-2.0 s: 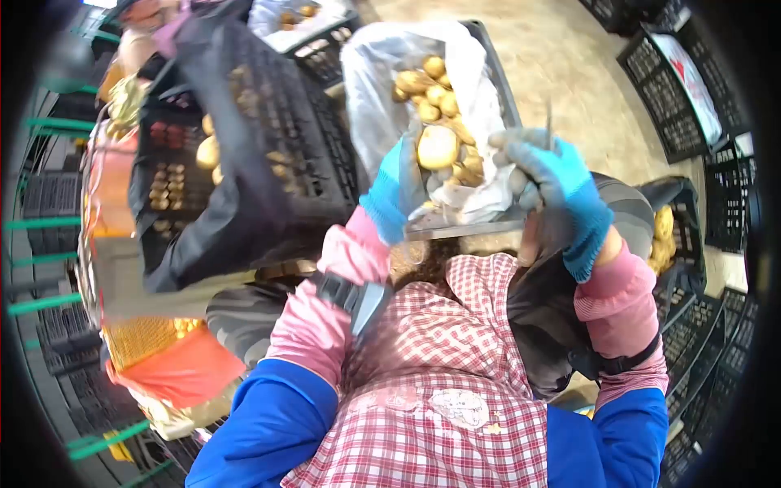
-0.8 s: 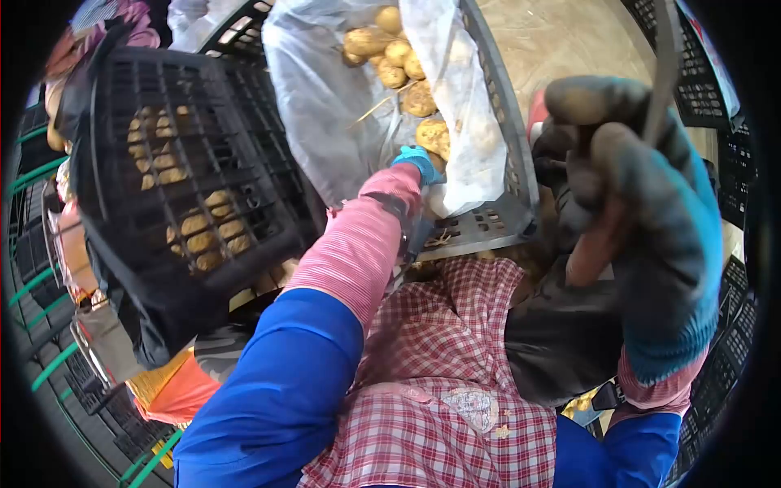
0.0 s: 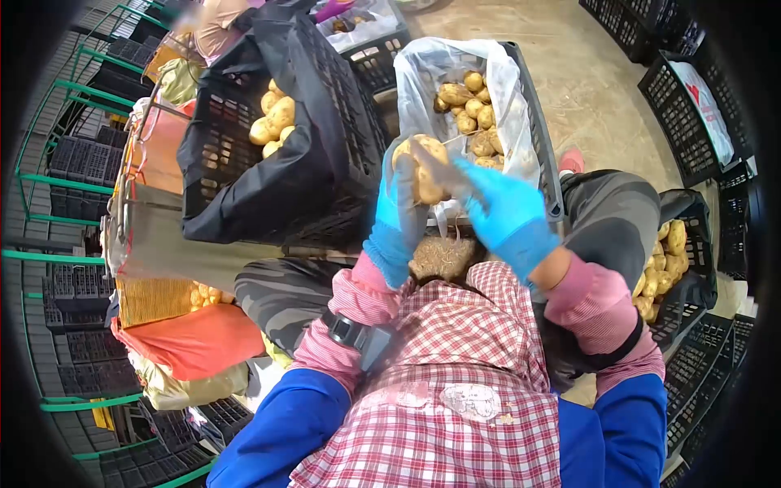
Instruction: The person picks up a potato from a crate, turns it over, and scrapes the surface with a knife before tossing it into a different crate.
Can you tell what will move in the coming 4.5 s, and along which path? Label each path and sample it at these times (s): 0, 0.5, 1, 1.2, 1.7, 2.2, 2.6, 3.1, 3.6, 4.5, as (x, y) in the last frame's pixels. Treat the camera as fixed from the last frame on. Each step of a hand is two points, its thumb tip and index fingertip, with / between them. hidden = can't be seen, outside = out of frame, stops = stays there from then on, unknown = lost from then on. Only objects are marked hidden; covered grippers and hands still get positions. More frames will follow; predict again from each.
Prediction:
knife with wooden handle: (449, 177) (468, 190) (471, 188) (446, 214) (495, 180) (501, 182) (515, 189) (496, 174) (467, 196) (472, 195)
oval yellow potato: (422, 168) (424, 190) (426, 181) (427, 184) (443, 192) (453, 187) (456, 180) (444, 180) (448, 183) (444, 189)
left hand: (392, 156)/(426, 142) (397, 169)/(440, 163) (399, 167)/(434, 164) (419, 176)/(441, 174) (401, 170)/(454, 170) (414, 167)/(460, 169) (456, 183)/(432, 156) (476, 200)/(420, 148) (470, 200)/(432, 151) (428, 179)/(432, 160)
right hand: (471, 191)/(460, 157) (477, 207)/(466, 172) (480, 213)/(473, 179) (471, 222)/(460, 193) (459, 188)/(461, 165) (478, 185)/(471, 172) (497, 162)/(484, 169) (498, 188)/(504, 161) (487, 199)/(491, 183) (492, 206)/(492, 187)

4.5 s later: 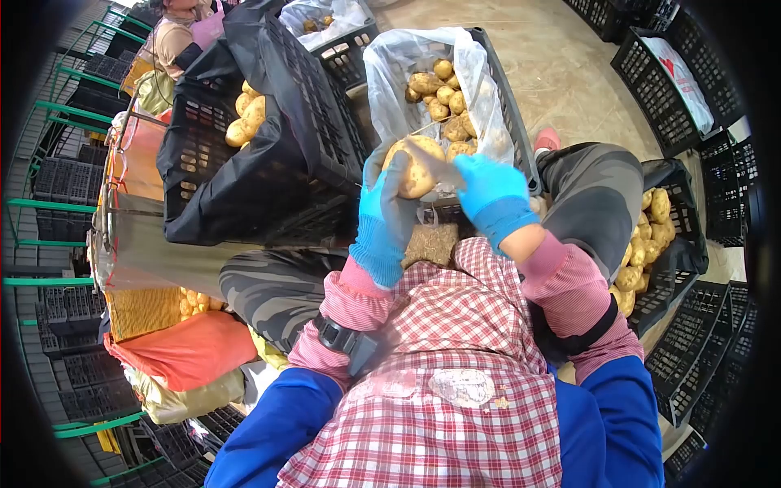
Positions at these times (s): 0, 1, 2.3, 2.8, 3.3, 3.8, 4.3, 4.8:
knife with wooden handle: (444, 172) (430, 179) (448, 162) (479, 148) (482, 170) (477, 212) (468, 215) (467, 178)
oval yellow potato: (414, 166) (404, 162) (402, 160) (395, 176) (432, 186) (432, 193) (411, 205) (411, 211)
left hand: (397, 156)/(401, 139) (420, 174)/(382, 145) (434, 174)/(403, 153) (399, 178)/(398, 151) (389, 156)/(443, 166) (403, 166)/(426, 152) (426, 188)/(418, 165) (422, 198)/(411, 175)
right hand: (465, 181)/(463, 163) (455, 182)/(453, 169) (468, 175)/(468, 159) (447, 177)/(445, 141) (446, 152)/(446, 147) (452, 153)/(451, 147) (435, 163)/(438, 158) (424, 173)/(433, 175)

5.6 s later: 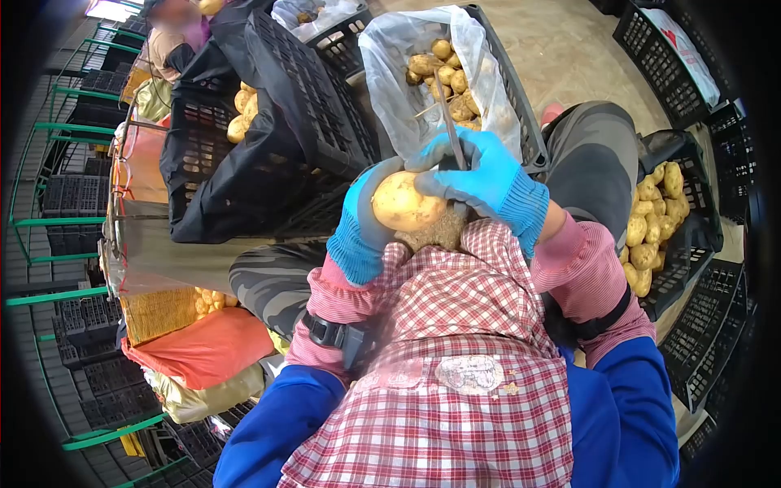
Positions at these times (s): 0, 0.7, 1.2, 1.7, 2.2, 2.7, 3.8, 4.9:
knife with wooden handle: (458, 152) (463, 158) (487, 153) (504, 149) (566, 60) (538, 62) (472, 192) (493, 143)
oval yellow potato: (408, 201) (408, 203) (398, 226) (58, 192) hidden hidden hidden hidden
large smooth yellow potato: hidden hidden hidden hidden hidden (450, 80) (436, 134) (412, 140)
left hand: (420, 196)/(413, 164) (439, 216)/(443, 178) (409, 245)/(401, 185) (36, 192)/(53, 155) (457, 137)/(462, 116) (469, 88)/(443, 71) (385, 92)/(397, 97) (421, 152)/(390, 110)
right hand: (416, 177)/(421, 168) (425, 175)/(423, 170) (428, 184)/(433, 169) (486, 107)/(474, 93) (557, 28)/(545, 36) (519, 47)/(508, 57) (478, 122)/(424, 144) (435, 180)/(449, 100)

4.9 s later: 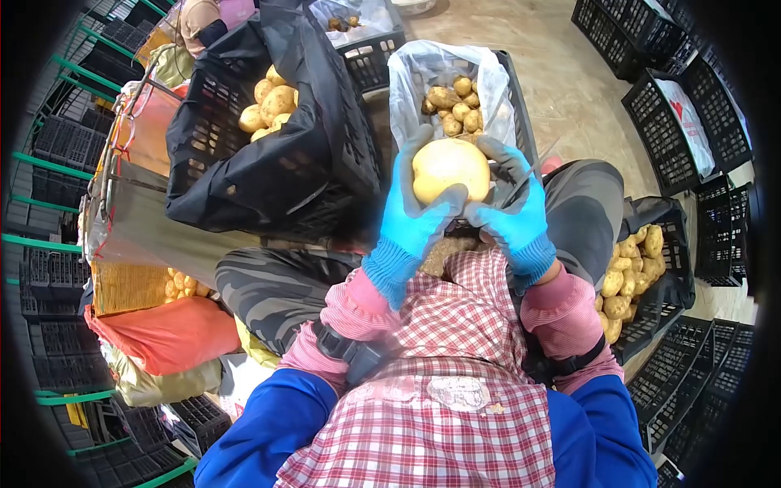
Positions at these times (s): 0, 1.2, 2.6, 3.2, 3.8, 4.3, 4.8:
knife with wooden handle: (519, 189) (504, 216) (515, 207) (528, 198) (586, 203) (661, 332) (592, 119)
large smooth yellow potato: (450, 172) (449, 175) (451, 179) (469, 180) (524, 160) hidden hidden
left hand: (464, 185)/(432, 139) (446, 198)/(435, 145) (441, 170)/(425, 131) (475, 187)/(456, 137) (475, 135)/(474, 124) (445, 133)/(448, 125) (489, 141)/(477, 133)
right hand: (465, 212)/(485, 143) (481, 201)/(482, 153) (452, 217)/(475, 152) (470, 216)/(491, 156) (570, 202)/(567, 158) (675, 301)/(684, 298) (568, 122)/(564, 113)

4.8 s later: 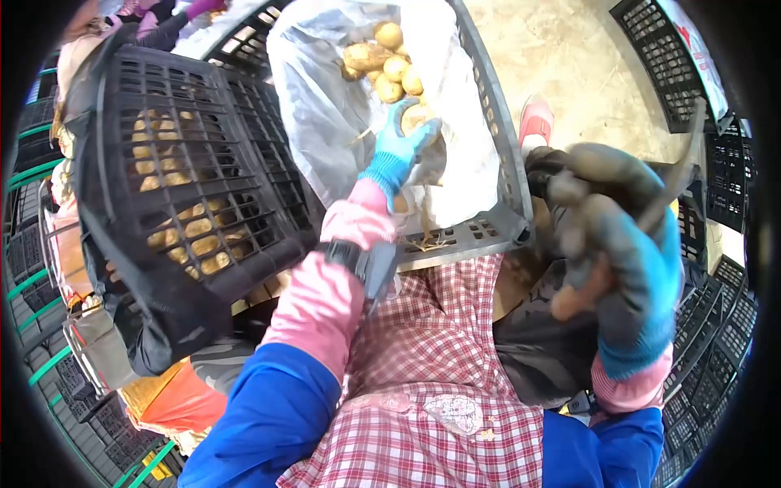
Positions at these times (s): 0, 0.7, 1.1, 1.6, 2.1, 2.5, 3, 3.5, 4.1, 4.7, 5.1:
knife with wooden handle: (647, 220) (456, 386) (415, 315) (364, 314) (360, 308) (371, 307) (369, 320) (353, 347) (369, 342) (375, 367) (392, 377)
yellow potato with dirt patches: (417, 120) (373, 349) (330, 322) (314, 334) (319, 320) (323, 311) (313, 367) (315, 373) (323, 365) (326, 364) (336, 370)
left hand: (438, 132)/(420, 113) (309, 369)/(366, 305) (270, 325)/(329, 313) (274, 366)/(282, 305) (283, 346)/(321, 302) (272, 318)/(330, 298) (333, 380)/(298, 355) (301, 381)/(304, 365) (295, 381)/(309, 346) (317, 372)/(318, 345) (301, 380)/(317, 352)
right hand: (592, 221)/(584, 165) (403, 395)/(394, 334) (388, 332)/(385, 294) (380, 327)/(361, 287) (379, 316)/(358, 286) (393, 316)/(376, 274) (380, 337)/(370, 299) (382, 348)/(356, 320) (382, 351)/(362, 318) (333, 393)/(338, 344) (337, 390)/(346, 352)

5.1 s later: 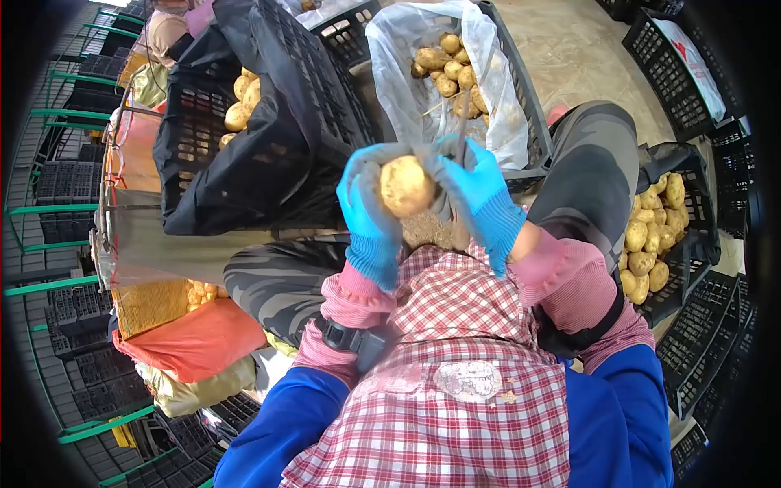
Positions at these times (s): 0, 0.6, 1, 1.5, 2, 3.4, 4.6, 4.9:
knife with wooden handle: (460, 171) (465, 202) (464, 202) (475, 193) (508, 161) (450, 158) (474, 146) (484, 167)
yellow potato with dirt patches: (406, 185) (420, 172) (425, 150) (429, 144) (426, 157) (402, 151) (416, 170) (427, 165)
left hand: (382, 167)/(399, 154) (393, 132)/(402, 132) (419, 136)/(406, 111) (378, 131)/(387, 115) (419, 158)/(402, 115) (431, 169)/(370, 122) (443, 201)/(392, 124) (456, 206)/(396, 121)
right hand: (418, 160)/(422, 160) (446, 142)/(431, 154) (462, 130)/(427, 145) (470, 126)/(436, 134) (465, 144)/(460, 123) (462, 175)/(458, 145) (456, 155)/(455, 141) (463, 135)/(429, 134)

